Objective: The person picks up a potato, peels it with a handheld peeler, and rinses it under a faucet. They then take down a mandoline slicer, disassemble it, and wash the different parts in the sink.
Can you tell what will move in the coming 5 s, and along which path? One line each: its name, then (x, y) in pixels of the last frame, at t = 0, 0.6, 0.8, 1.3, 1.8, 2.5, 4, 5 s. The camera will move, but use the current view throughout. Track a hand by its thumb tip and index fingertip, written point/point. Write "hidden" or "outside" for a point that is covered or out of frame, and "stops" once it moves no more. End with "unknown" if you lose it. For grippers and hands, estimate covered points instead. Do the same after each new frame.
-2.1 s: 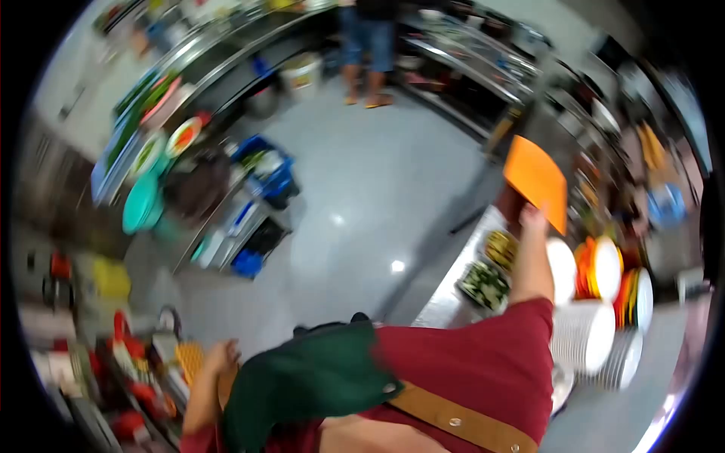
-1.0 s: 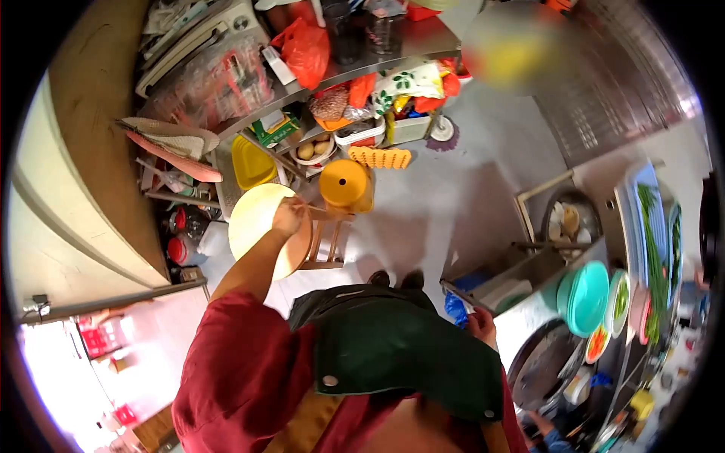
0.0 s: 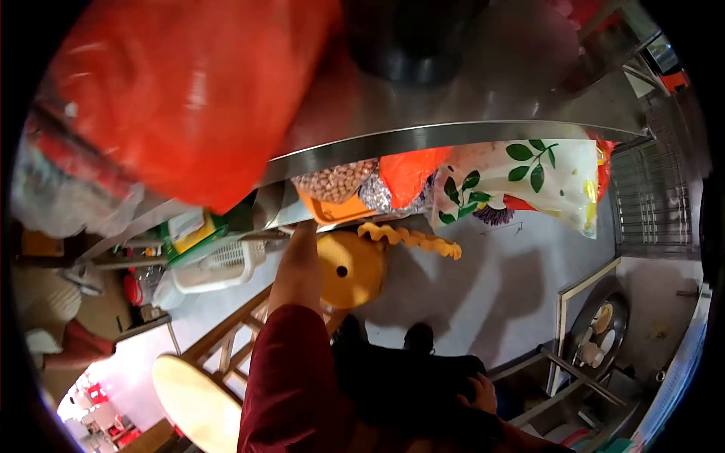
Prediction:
left hand: (317, 211)/(311, 208) (308, 198)/(297, 194) (309, 214)/(294, 212) outside/(595, 443) unknown
right hand: (457, 399)/(470, 378) (457, 389)/(467, 372) (450, 398)/(459, 380) outside outside outside unknown

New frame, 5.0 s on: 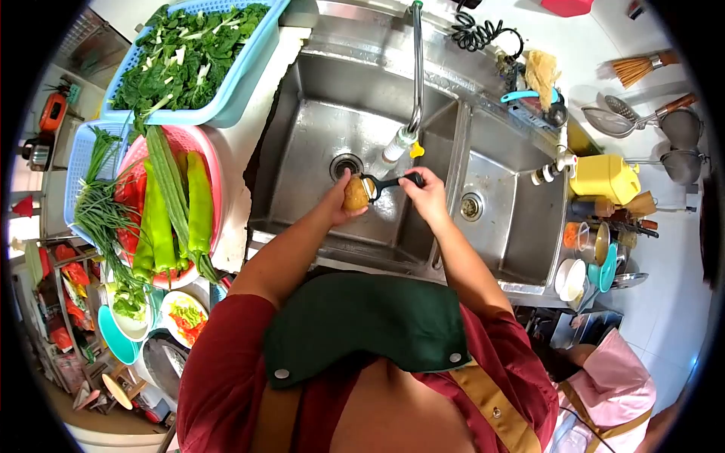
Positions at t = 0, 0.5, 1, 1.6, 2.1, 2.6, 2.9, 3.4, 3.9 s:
potato: (356, 194) (359, 183) (365, 184) (371, 186) (376, 186) (365, 181) (365, 185) (374, 178) (361, 187)
black handheld peeler: (391, 182) (415, 175) (401, 178) (419, 175) (424, 179) (414, 168) (414, 175) (434, 186) (403, 173)
left hand: (348, 170)/(365, 181) (354, 166)/(369, 177) (362, 164)/(377, 174) (368, 165)/(386, 177) (377, 162)/(386, 171) (359, 161)/(376, 173) (362, 167)/(374, 177) (372, 163)/(372, 160) (355, 169)/(370, 175)
right hand: (402, 181)/(406, 174) (394, 176)/(398, 174) (394, 176)/(398, 172) (394, 179)/(398, 175) (401, 179)/(403, 178) (397, 167)/(402, 165) (393, 174)/(399, 171) (412, 178)/(414, 176) (382, 177)/(381, 174)

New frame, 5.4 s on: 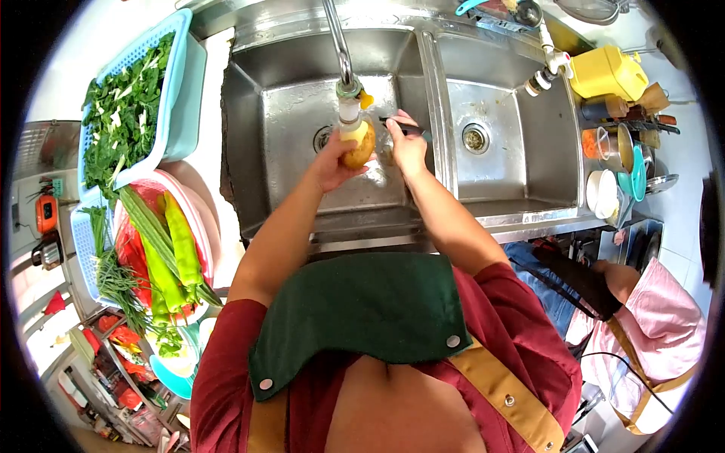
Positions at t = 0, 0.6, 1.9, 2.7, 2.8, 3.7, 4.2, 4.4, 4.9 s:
potato: (358, 145) (346, 156) (341, 154) (345, 154) (340, 149) (340, 150) (339, 157) (342, 159) (348, 160)
black handheld peeler: (402, 127) (399, 121) (396, 126) (409, 120) (403, 126) (394, 131) (383, 128) (395, 123) (389, 125)
left hand: (353, 137)/(362, 136) (331, 137)/(356, 149) (325, 137)/(350, 141) (329, 131)/(358, 141) (323, 134)/(353, 139) (324, 132)/(348, 136) (322, 140)/(344, 144) (328, 146)/(347, 145) (361, 174)/(346, 150)
right hand: (392, 119)/(393, 121) (377, 123)/(376, 126) (371, 130)/(369, 130) (388, 119)/(387, 121) (377, 129)/(374, 129) (367, 137)/(365, 136) (357, 136)/(357, 133) (372, 127)/(370, 127) (368, 128)/(362, 128)

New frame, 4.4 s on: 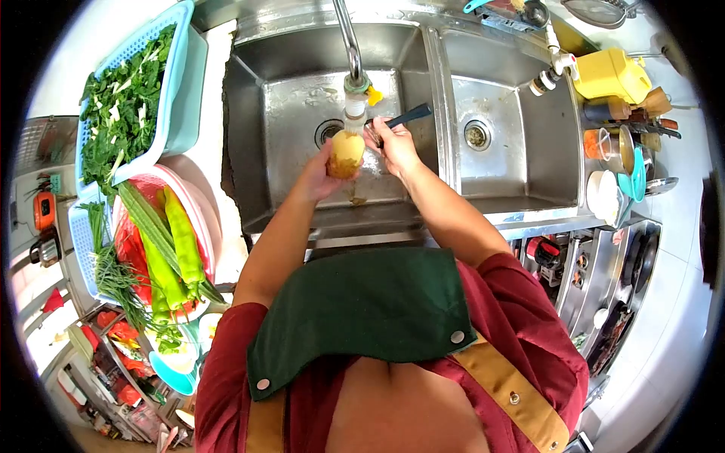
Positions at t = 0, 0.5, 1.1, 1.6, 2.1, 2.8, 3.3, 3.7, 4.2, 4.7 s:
black handheld peeler: (400, 119) (395, 120) (382, 115) (383, 118) (392, 114) (386, 115) (395, 117) (401, 113) (395, 112) (391, 121)
left hand: (332, 140)/(351, 140) (366, 169)/(350, 145) (359, 176)/(336, 145) (364, 175)/(346, 144) (351, 168)/(336, 142) (346, 162)/(343, 136) (350, 160)/(338, 136) (350, 158)/(340, 136) (345, 164)/(344, 128) (356, 165)/(334, 134)
right hand: (377, 122)/(375, 122) (373, 123)/(367, 123) (357, 132)/(355, 134) (363, 130)/(362, 130) (372, 121)/(368, 126) (365, 125)/(365, 130) (374, 120)/(371, 123) (378, 116)/(372, 117) (376, 118)/(372, 123) (368, 130)/(363, 132)

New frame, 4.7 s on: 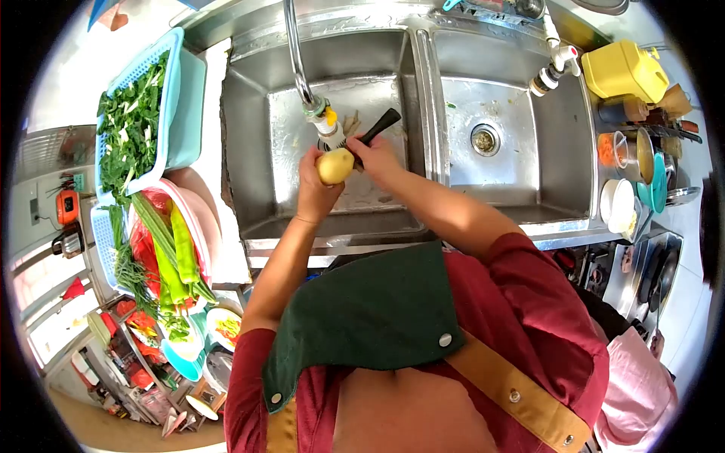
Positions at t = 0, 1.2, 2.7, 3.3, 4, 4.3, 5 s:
potato: (334, 166) (333, 167) (339, 160) (338, 164) (350, 161) (340, 169) (338, 165)
black handheld peeler: (373, 133) (367, 145) (384, 116) (369, 124) (376, 125) (369, 134) (387, 125)
left hand: (341, 177)/(316, 149) (349, 180)/(330, 157) (328, 152)/(337, 143) (318, 149)/(340, 147) (361, 184)/(337, 148) (346, 179)/(338, 150) (332, 173)/(336, 148)
right hand: (349, 143)/(346, 145) (348, 152)/(344, 153) (364, 118)/(361, 124) (349, 136)/(346, 134) (360, 132)/(360, 133) (353, 140)/(349, 141) (366, 131)/(363, 129)

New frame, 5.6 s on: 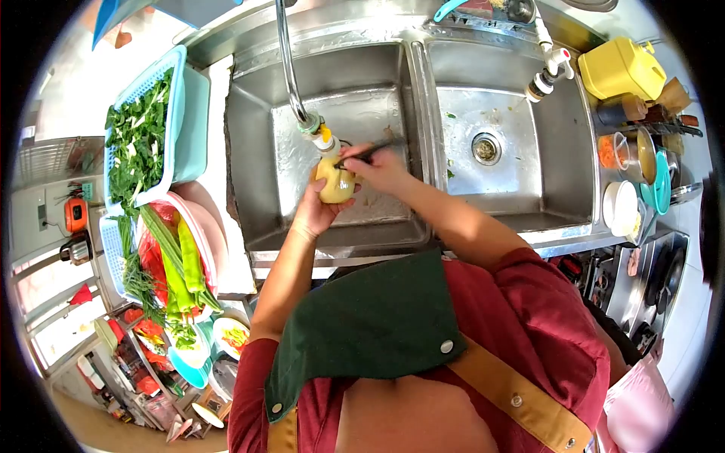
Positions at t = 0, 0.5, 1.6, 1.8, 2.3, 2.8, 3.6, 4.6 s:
potato: (335, 179) (339, 179) (335, 174) (336, 177) (349, 184) (337, 177) (327, 182) (346, 164)
black handheld peeler: (368, 152) (371, 133) (380, 141) (373, 144) (375, 129) (385, 130) (365, 141) (400, 163)
left hand: (325, 179)/(340, 164) (323, 170)/(348, 164) (318, 162)/(344, 161) (317, 161)/(345, 160) (330, 175)/(348, 170) (335, 182)/(334, 160) (325, 192)/(324, 165) (336, 148)/(351, 145)
right hand: (349, 161)/(344, 158) (354, 142)/(353, 142) (357, 157)/(353, 155) (352, 152)/(349, 148) (355, 147)/(353, 149) (365, 137)/(362, 140) (348, 146)/(346, 148) (388, 167)/(391, 155)

